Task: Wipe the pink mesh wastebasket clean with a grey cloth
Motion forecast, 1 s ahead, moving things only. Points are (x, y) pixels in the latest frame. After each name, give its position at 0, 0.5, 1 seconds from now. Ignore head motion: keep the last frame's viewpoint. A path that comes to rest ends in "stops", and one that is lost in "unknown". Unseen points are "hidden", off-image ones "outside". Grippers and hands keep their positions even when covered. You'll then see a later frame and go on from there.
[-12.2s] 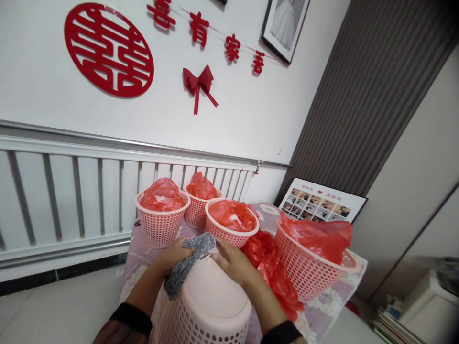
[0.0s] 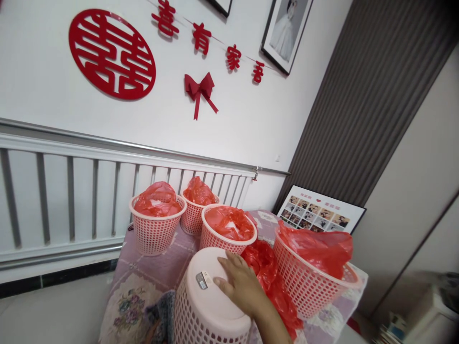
grey cloth: (197, 277) (197, 264) (203, 258)

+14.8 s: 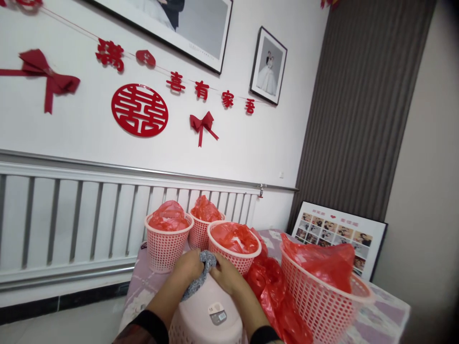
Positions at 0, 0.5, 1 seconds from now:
pink mesh wastebasket: (208, 311) (206, 312) (203, 321)

